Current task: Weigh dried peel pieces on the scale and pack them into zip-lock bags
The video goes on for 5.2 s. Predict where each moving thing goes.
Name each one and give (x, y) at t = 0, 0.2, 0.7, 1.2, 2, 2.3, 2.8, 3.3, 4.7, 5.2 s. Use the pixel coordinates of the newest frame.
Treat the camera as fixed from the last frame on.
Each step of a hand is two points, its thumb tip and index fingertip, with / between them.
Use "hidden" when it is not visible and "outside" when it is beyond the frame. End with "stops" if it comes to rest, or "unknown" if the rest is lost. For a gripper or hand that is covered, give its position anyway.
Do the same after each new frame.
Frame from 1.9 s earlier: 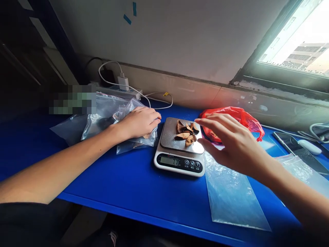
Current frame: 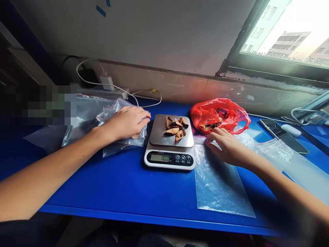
clear zip-lock bag with red seal: (221, 180) (227, 189) (157, 209) (154, 200) (136, 194) (153, 188) (157, 192) (123, 156) (139, 155) (136, 156)
bunch of dried peel pieces: (176, 129) (176, 129) (176, 129) (176, 129) (176, 129) (176, 129) (176, 129) (176, 129) (172, 127) (155, 166)
left hand: (148, 119)/(150, 118) (147, 114)/(149, 114) (167, 159)/(178, 146) (159, 160)/(164, 168) (143, 161)/(128, 161) (162, 156)/(169, 139) (181, 234)/(187, 153) (156, 197)/(187, 166) (164, 174)/(177, 141) (165, 172)/(176, 139)
right hand: (210, 143)/(210, 146) (215, 146)/(214, 149) (173, 153)/(176, 159) (175, 164)/(173, 173) (173, 170)/(174, 173) (177, 183)/(175, 191) (178, 199)/(165, 213) (171, 189)/(148, 189) (172, 137)/(166, 124) (180, 138)/(174, 139)

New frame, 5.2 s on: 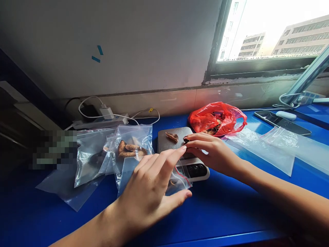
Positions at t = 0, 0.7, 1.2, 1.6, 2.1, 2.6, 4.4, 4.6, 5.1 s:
clear zip-lock bag with red seal: (153, 176) (152, 175) (152, 174) (154, 174) (152, 176) (151, 174) (126, 132) (128, 133) (140, 142)
small dark peel piece: (186, 140) (187, 138) (180, 164) hidden hidden hidden hidden hidden hidden
left hand: (184, 187)/(186, 151) (182, 186)/(186, 153) (184, 181)/(185, 151) (186, 193)/(189, 156) (186, 194)/(186, 155) (184, 185)/(185, 149) (132, 128)/(124, 110) (131, 129)/(127, 111) (147, 132)/(145, 124)
right hand: (189, 149)/(183, 150) (193, 146)/(184, 149) (190, 177)/(176, 177) (197, 164)/(187, 164) (193, 164)/(186, 165) (186, 154)/(181, 150) (208, 142)/(207, 144) (209, 142)/(208, 145) (212, 145)/(206, 146)

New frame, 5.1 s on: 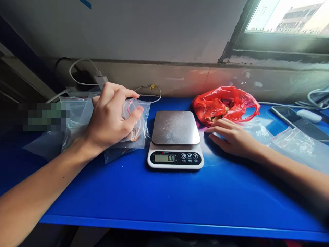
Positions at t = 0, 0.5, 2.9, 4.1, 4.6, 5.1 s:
clear zip-lock bag with red seal: (131, 120) (125, 118) outside (159, 56) (164, 63) (166, 64)
bunch of dried peel pieces: hidden hidden (174, 53) (154, 80) (168, 82) (169, 82)
left hand: (141, 110)/(140, 100) (132, 106)/(132, 93) unknown

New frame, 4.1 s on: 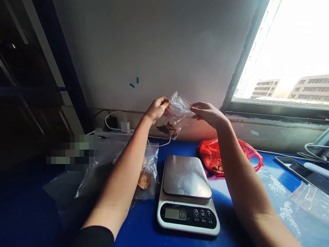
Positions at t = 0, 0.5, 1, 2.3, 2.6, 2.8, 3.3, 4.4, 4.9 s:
clear zip-lock bag with red seal: (176, 115) (179, 119) (180, 119) (166, 101) (125, 80) (139, 113) (139, 150) (137, 155) (137, 155)
bunch of dried peel pieces: (169, 128) (180, 130) (181, 130) (164, 121) (123, 112) (128, 131) (133, 159) hidden hidden
left hand: (172, 100)/(170, 105) (173, 102)/(173, 104) (174, 105)/(172, 106) (151, 73)/(151, 75) (122, 76)/(119, 77) (134, 91)/(131, 91) (149, 140)/(151, 139) (151, 150)/(153, 145) (152, 150)/(153, 146)
right hand: (191, 108)/(190, 109) (195, 107)/(191, 100) (194, 106)/(191, 102) (202, 101)/(199, 102) (229, 97)/(226, 97) (219, 106)/(217, 106) (229, 106)/(225, 107) unknown

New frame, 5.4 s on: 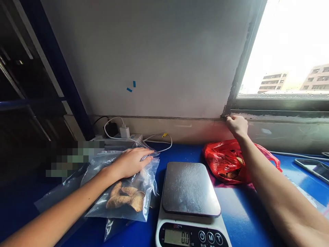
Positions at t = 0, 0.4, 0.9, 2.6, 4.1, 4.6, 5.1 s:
right hand: (227, 120)/(229, 123) (221, 128)/(227, 133) (227, 148)/(225, 151) (229, 151)/(231, 151) unknown

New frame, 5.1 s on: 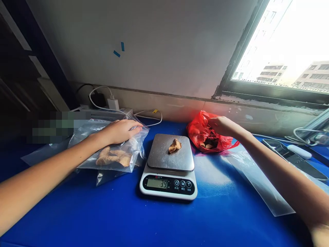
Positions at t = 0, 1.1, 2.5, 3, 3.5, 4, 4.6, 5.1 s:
right hand: (214, 127)/(212, 130) (192, 132)/(188, 132) (207, 144)/(202, 145) (207, 132)/(205, 134) (201, 134)/(204, 134) (204, 141)/(204, 140) (214, 134)/(218, 142) (190, 139)/(189, 138)

